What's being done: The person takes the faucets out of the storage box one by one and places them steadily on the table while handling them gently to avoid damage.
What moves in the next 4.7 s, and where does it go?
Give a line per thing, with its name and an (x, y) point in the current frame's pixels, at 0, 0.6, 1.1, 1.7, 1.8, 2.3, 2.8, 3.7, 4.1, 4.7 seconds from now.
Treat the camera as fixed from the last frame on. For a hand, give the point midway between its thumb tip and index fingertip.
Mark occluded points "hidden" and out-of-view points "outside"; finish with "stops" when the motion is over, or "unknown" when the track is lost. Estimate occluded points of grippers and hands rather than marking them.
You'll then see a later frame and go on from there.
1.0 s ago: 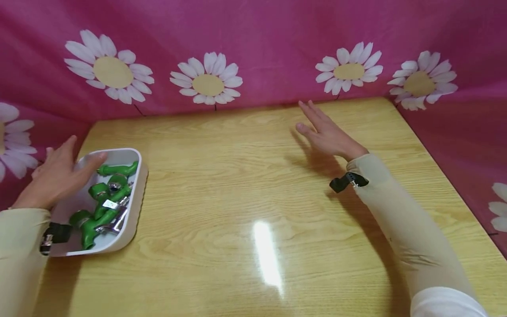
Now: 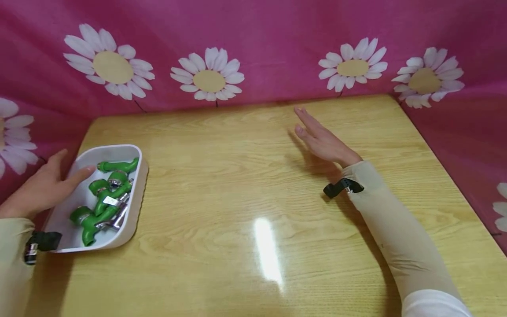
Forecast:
white plastic storage box: (98, 199) (99, 198) (114, 192) (129, 187) (133, 186) (160, 177) (185, 172) (217, 170) (229, 169) (229, 170)
chrome metal faucet: (116, 214) (116, 213) (134, 206) (150, 203) (153, 201) (180, 194) (205, 191) (235, 190) (246, 191) (247, 190)
left hand: (89, 160) (93, 172) (99, 172) (108, 173) (111, 172) (141, 164) (165, 159) (193, 157) (202, 158) (205, 159)
right hand: (296, 119) (292, 121) (288, 123) (286, 124) (285, 124) (282, 127) (272, 138) (256, 150) stops

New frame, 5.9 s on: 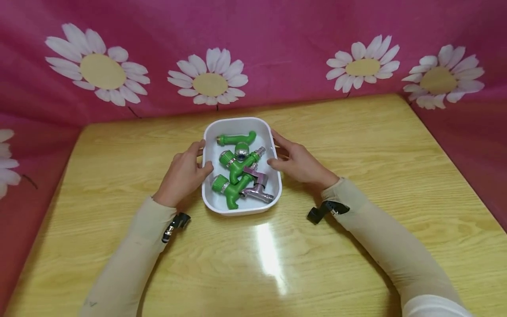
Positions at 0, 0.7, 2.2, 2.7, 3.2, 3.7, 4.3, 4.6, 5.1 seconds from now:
left hand: (213, 153) (212, 152) (216, 157) (221, 157) (218, 157) (216, 161) (213, 166) stops

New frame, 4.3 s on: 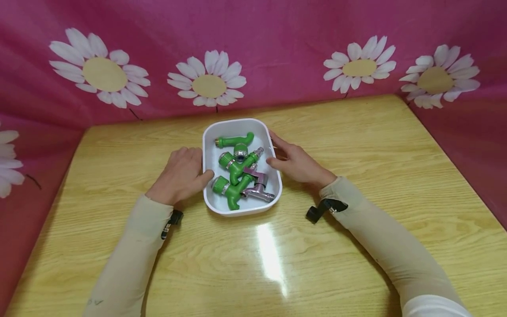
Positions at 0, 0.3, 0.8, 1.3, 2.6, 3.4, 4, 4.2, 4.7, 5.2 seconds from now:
right hand: (269, 145) (269, 145) (268, 145) (271, 142) (252, 180) (251, 184) (253, 187) (252, 186) (252, 189) (253, 195)

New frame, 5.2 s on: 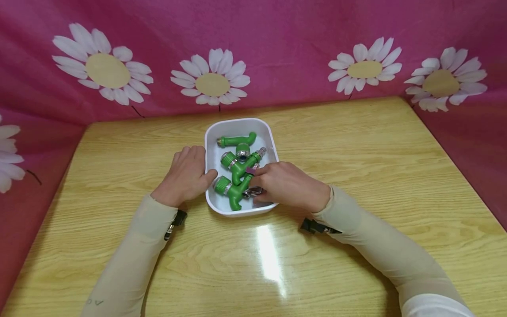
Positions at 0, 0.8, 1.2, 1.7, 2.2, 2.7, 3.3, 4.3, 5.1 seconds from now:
chrome metal faucet: (257, 187) (257, 186) (256, 186) (256, 185) (256, 185) (256, 183) (251, 182) stops

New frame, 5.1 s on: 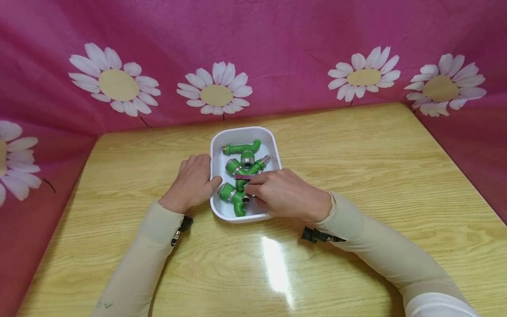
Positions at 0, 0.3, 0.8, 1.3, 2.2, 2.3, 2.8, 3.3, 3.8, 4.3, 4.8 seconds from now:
right hand: (252, 194) (253, 195) (252, 194) (251, 196) (255, 195) (254, 194) (254, 192) (256, 189) (257, 187) (258, 184) (260, 183)

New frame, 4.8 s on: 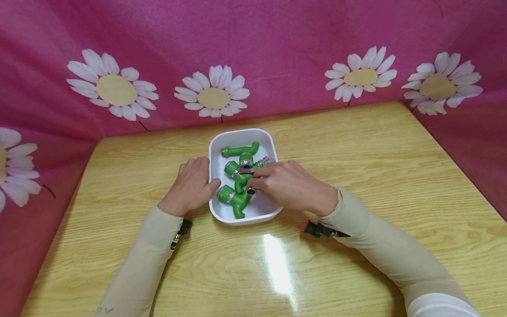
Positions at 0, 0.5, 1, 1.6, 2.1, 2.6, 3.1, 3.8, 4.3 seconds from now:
chrome metal faucet: (254, 182) (255, 182) (256, 181) (257, 178) (259, 176) (260, 174) (262, 173) (264, 172) (265, 170)
right hand: (258, 185) (258, 186) (259, 184) (260, 182) (261, 181) (262, 180) (263, 178) (264, 176) (266, 174)

